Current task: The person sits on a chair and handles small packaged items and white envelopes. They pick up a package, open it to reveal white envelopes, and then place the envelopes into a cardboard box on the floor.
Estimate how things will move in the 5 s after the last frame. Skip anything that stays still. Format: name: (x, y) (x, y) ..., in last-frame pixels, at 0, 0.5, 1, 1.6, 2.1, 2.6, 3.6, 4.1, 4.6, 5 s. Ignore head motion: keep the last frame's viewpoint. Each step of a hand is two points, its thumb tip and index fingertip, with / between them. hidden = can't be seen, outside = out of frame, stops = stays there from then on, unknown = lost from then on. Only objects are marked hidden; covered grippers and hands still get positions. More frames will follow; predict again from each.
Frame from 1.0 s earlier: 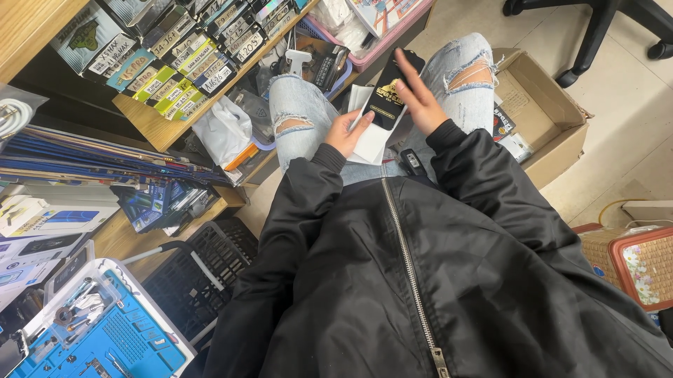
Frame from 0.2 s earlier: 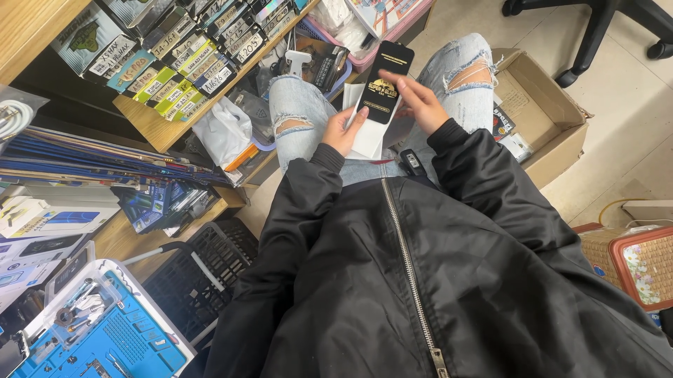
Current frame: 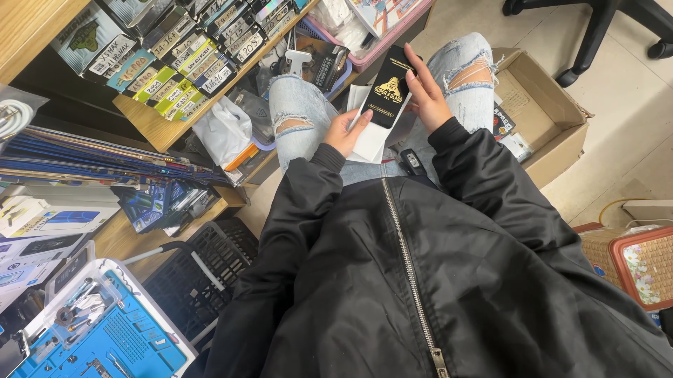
black screen protector with gold logo: (391, 88) (372, 75) (379, 78) (388, 85) (389, 85) (395, 92) (402, 81) (422, 55) (410, 63) (405, 72)
white translucent envelope: (372, 140) (364, 127) (367, 132) (371, 137) (371, 138) (373, 140) (372, 130) stops
left hand: (376, 111)/(378, 123) (360, 101)/(367, 107) (370, 105)/(375, 116) (368, 111)/(375, 119) (370, 113)/(376, 115) (374, 117)/(382, 115) (368, 110)/(374, 115) stops
right hand: (408, 70)/(408, 44) (374, 114)/(358, 94) (397, 81)/(382, 73) (388, 96)/(379, 67) (388, 98)/(367, 98) (410, 72)/(425, 38) (412, 74)/(411, 71) (434, 59)/(438, 48) (420, 67)/(423, 56) (415, 71)/(416, 55)

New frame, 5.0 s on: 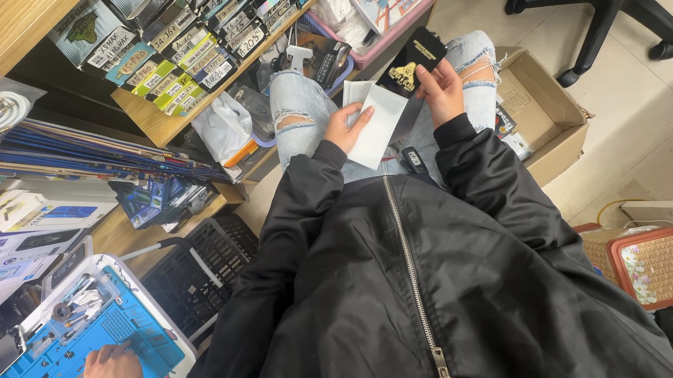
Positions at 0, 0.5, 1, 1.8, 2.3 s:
black screen protector with gold logo: (408, 69) (395, 81) hidden hidden hidden
white translucent envelope: (376, 126) (376, 126) (374, 125) (466, 57) (533, 157)
right hand: (418, 69)/(420, 52) (404, 79)/(416, 50) (382, 108)/(383, 83) (484, 50)/(485, 41) (540, 156)/(548, 159)

